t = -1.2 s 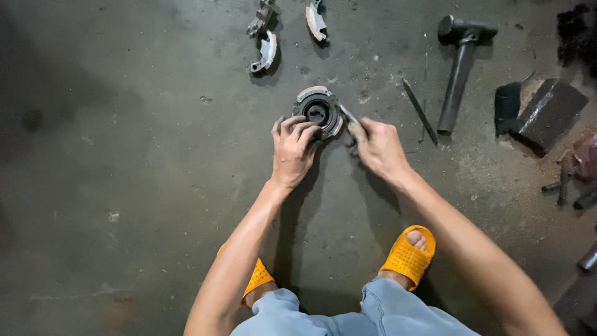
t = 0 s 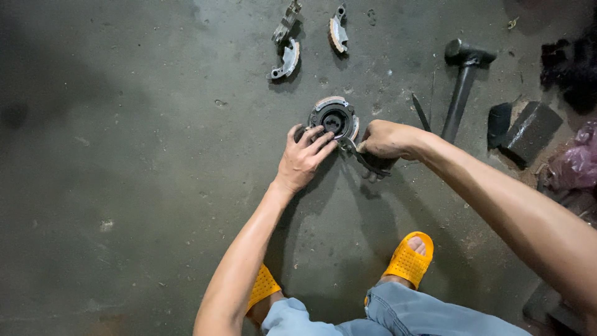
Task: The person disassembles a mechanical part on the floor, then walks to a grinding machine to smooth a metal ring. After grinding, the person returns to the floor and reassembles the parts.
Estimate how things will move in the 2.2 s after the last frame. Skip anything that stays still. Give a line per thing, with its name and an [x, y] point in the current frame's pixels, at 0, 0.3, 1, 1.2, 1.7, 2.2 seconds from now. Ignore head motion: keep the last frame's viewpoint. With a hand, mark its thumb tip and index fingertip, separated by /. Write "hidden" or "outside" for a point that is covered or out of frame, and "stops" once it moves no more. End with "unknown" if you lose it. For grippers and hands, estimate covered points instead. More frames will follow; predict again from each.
metal pliers: [362, 155] [361, 152] [357, 151] [358, 150] [360, 147] [393, 44]
left hand: [327, 146]/[335, 142] [329, 147]/[335, 142] [327, 146]/[335, 142] [327, 145]/[335, 142] [328, 145]/[334, 141] [332, 166]/[324, 121]
right hand: [362, 150]/[366, 157] [358, 158]/[365, 165] [359, 148]/[374, 164] [361, 149]/[374, 168] [361, 149]/[363, 151] [386, 60]/[393, 52]

